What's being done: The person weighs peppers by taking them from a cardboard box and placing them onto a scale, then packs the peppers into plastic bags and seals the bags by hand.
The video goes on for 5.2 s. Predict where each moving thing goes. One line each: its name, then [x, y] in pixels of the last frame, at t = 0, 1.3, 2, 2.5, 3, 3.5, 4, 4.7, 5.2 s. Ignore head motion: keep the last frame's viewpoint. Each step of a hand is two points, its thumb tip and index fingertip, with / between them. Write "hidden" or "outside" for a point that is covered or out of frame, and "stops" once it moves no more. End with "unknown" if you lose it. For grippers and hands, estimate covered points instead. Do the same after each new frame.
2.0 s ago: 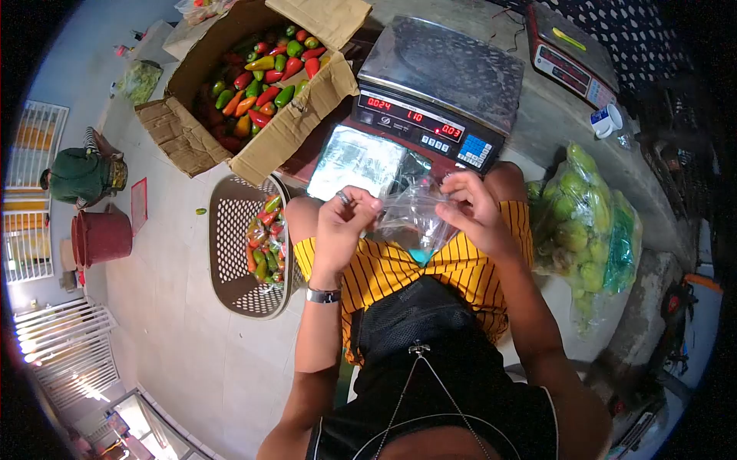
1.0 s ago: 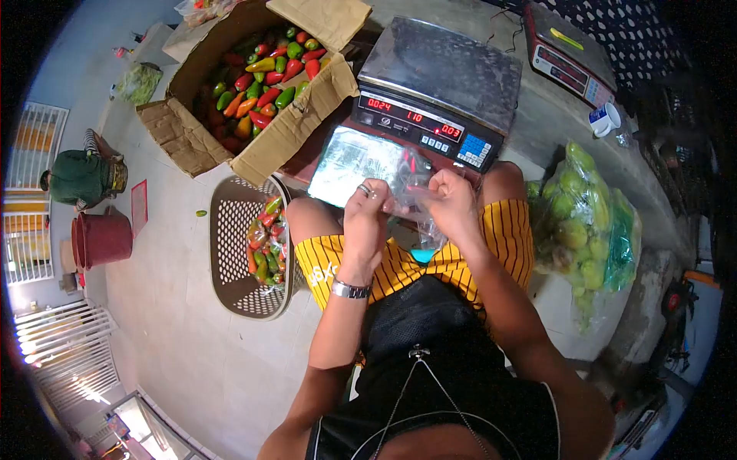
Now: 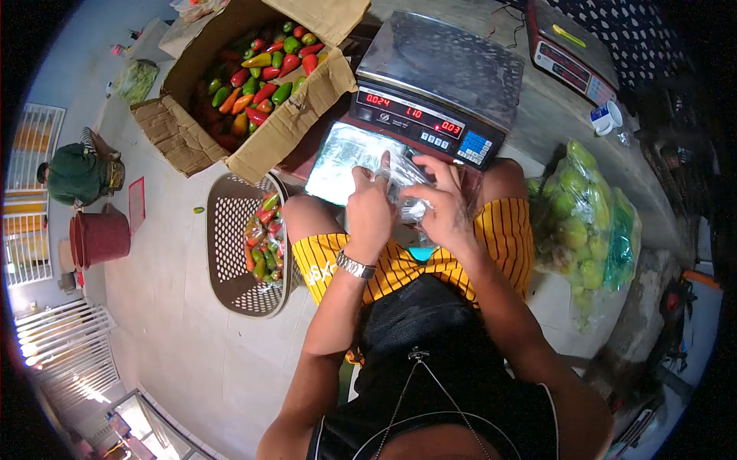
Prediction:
clear plastic bag: [405, 190] [307, 177] [305, 174] [304, 173] [305, 172] [304, 174] [301, 178] [308, 172] [302, 173]
red and yellow pepper pair: [263, 66] [263, 66] [256, 74] [421, 23] [438, 55] [449, 56] stops
green pepper pair: hidden hidden hidden hidden hidden hidden hidden [280, 53] [472, 82]
left hand: [387, 192]/[385, 165] [308, 193]/[297, 179] [306, 188]/[298, 178] [305, 189]/[298, 181] [303, 187]/[298, 180] [304, 187]/[298, 180] [306, 187]/[303, 181] [308, 186]/[308, 185] [306, 187]/[306, 186]
right hand: [430, 202]/[412, 193] [285, 66]/[280, 54] [256, 87]/[260, 68] [408, 29]/[427, 17] [431, 61]/[441, 42] [308, 31]/[321, 8] [254, 61]/[259, 54] [272, 72]/[284, 45] [460, 90]/[471, 72]

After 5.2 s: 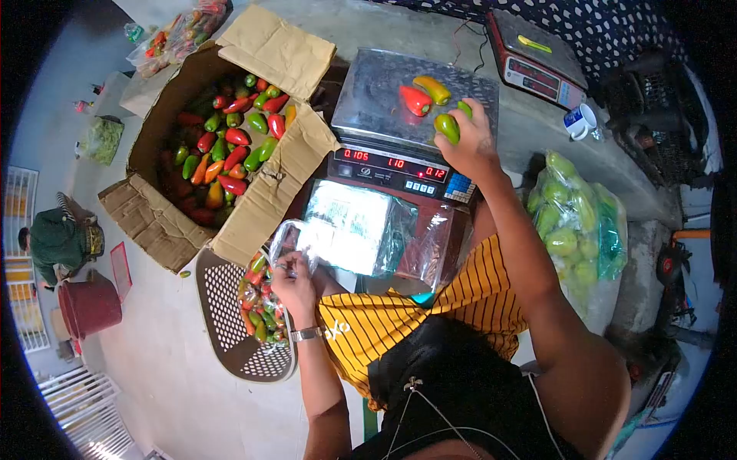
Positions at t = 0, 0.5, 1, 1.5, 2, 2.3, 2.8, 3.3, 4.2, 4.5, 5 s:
clear plastic bag: [291, 244] [294, 247] [293, 248] [344, 208] [384, 208] [401, 208] [398, 207] [384, 216] [394, 215] [401, 228] [400, 256]
red and yellow pepper pair: [424, 95] [424, 95] [424, 95] [424, 95] [424, 95] [419, 96] [403, 194] [377, 180] [392, 197] [398, 215] [387, 232]
green pepper pair: [453, 123] [454, 126] [457, 126] [454, 127] [394, 211] [393, 214] hidden hidden [411, 242] [410, 253] [413, 282]
left hand: [299, 258]/[298, 257] [301, 261]/[299, 258] [300, 262]/[298, 259] [337, 234]/[322, 193] [382, 232]/[362, 182] [387, 221]/[366, 168] [405, 223]/[375, 167] [394, 209]/[359, 178] [320, 224]/[304, 224] [341, 221]/[337, 227] [379, 231]/[351, 232]
right hand: [442, 134]/[452, 113] [438, 140]/[451, 106] [454, 125]/[475, 91] [444, 131]/[453, 112] [396, 209]/[397, 215] [414, 114]/[428, 88] [417, 186]/[391, 186] [399, 199]/[404, 183] [382, 159]/[384, 151] [420, 167]/[422, 160] [417, 204]/[424, 193]

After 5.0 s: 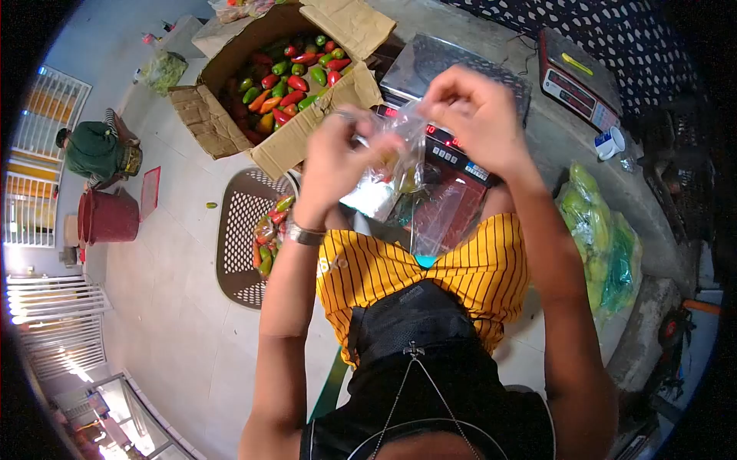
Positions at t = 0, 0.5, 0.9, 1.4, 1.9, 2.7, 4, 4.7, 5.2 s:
clear plastic bag: [403, 155] [396, 168] [416, 223] [420, 233] [415, 233] [373, 213] [413, 148] [409, 247] [417, 209]
red and yellow pepper pair: [404, 170] [392, 183] [398, 210] [403, 242] [400, 242] hidden [411, 141] [389, 242] [395, 241]
green pepper pair: [409, 178] [399, 201] [413, 220] [428, 241] [427, 247] hidden [419, 156] [418, 269] [424, 207]
left hand: [391, 130]/[370, 132] [377, 116]/[355, 85] [422, 221]/[421, 183] [419, 228]/[423, 206] [407, 211]/[411, 221] [370, 213]/[366, 211] [402, 159]/[400, 163] [410, 198]/[413, 199] [398, 196]/[400, 193]
right hand: [422, 112]/[428, 105] [395, 147]/[385, 151] [385, 175]/[371, 160] [429, 141]/[424, 173] [518, 97]/[516, 139] [437, 177]/[449, 184] [423, 183]/[420, 198] [441, 201]/[435, 214] [428, 203]/[421, 199]

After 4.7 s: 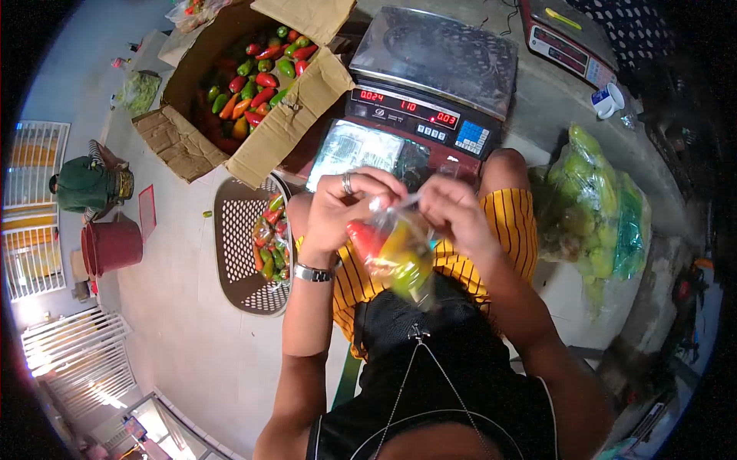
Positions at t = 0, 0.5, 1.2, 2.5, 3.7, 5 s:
clear plastic bag: [396, 251] [404, 203] [409, 240] [424, 218] [425, 224] [438, 236]
red and yellow pepper pair: [378, 242] [384, 239] [392, 235] [434, 215] [428, 223] [443, 232]
green pepper pair: [409, 274] [411, 199] [429, 258] [411, 233] [437, 243] [456, 248]
left hand: [389, 200]/[393, 199] [380, 192]/[382, 188] [405, 187]/[413, 188] [416, 192]/[416, 190] [421, 196]/[423, 193] [422, 205]/[425, 196]
right hand: [427, 193]/[422, 208] [415, 194]/[407, 189] [427, 194]/[422, 185] [438, 188]/[438, 179] [438, 192]/[440, 178] [434, 208]/[434, 198]

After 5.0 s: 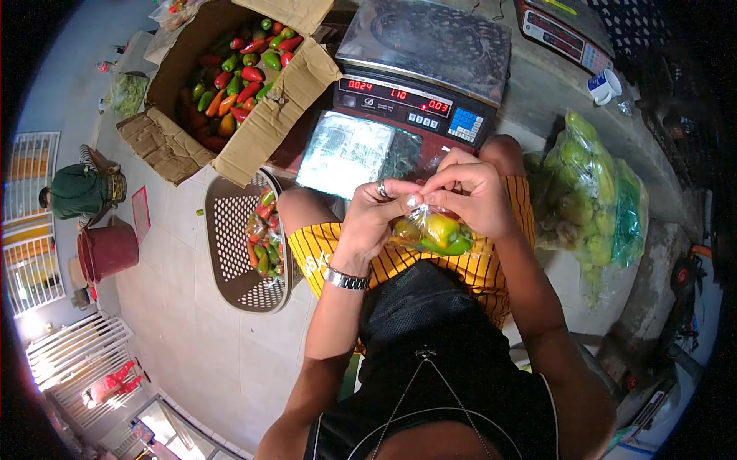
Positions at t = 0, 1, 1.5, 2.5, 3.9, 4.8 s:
clear plastic bag: [432, 230] [428, 154] [419, 157] [413, 165] [407, 163] [387, 184]
red and yellow pepper pair: [438, 227] [411, 156] [404, 165] [400, 172] [412, 167] [301, 203]
green pepper pair: [451, 243] [431, 147] [418, 146] [413, 158] [398, 155] [303, 202]
left hand: [415, 198]/[418, 189] [408, 185]/[409, 179] [398, 195]/[398, 186] [397, 203]/[398, 194] [391, 188]/[394, 186] [381, 185]/[389, 176]
right hand: [427, 201]/[427, 191] [419, 195]/[422, 179] [412, 198]/[414, 186] [410, 203]/[414, 192] [403, 193]/[409, 190] [386, 181]/[392, 175]

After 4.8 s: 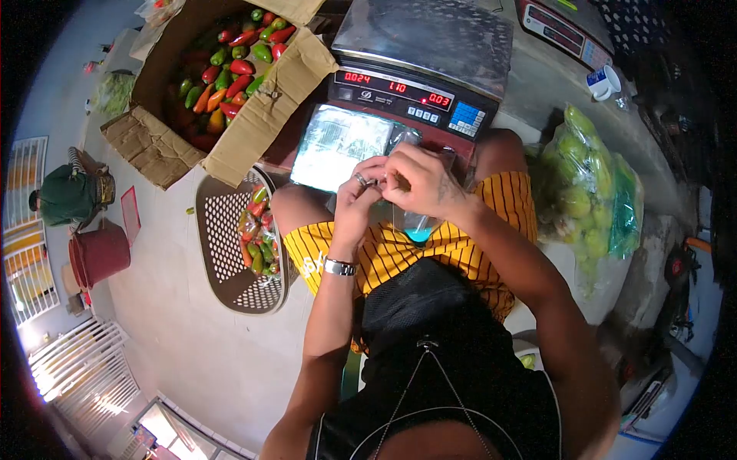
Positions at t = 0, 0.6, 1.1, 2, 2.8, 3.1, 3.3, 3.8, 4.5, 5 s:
clear plastic bag: [391, 184] [237, 242] [256, 236] stops
clear plastic bag: [417, 216] [428, 191] [430, 188] [403, 185] [411, 207] [421, 188] [417, 209] [400, 205] [404, 179] [402, 199]
red and yellow pepper pair: [298, 203] [227, 233] hidden hidden hidden hidden hidden hidden hidden hidden
green pepper pair: [300, 202] [240, 239] hidden hidden hidden hidden hidden hidden hidden hidden
left hand: [383, 183]/[392, 174] [212, 242]/[219, 242] [320, 201]/[318, 197] [348, 195]/[347, 195] [408, 186]/[396, 167] [411, 173]/[393, 177] [414, 179]/[396, 184] [371, 198]/[359, 203] [380, 191]/[377, 186] [383, 191]/[378, 187]
right hand: [389, 180]/[396, 174] [449, 161]/[453, 155] [464, 162]/[468, 145] [439, 181]/[434, 176] [417, 163]/[416, 159] [442, 135]/[449, 126] [415, 174]/[417, 174] [431, 191]/[438, 191] [423, 173]/[418, 173] [427, 188]/[426, 176]

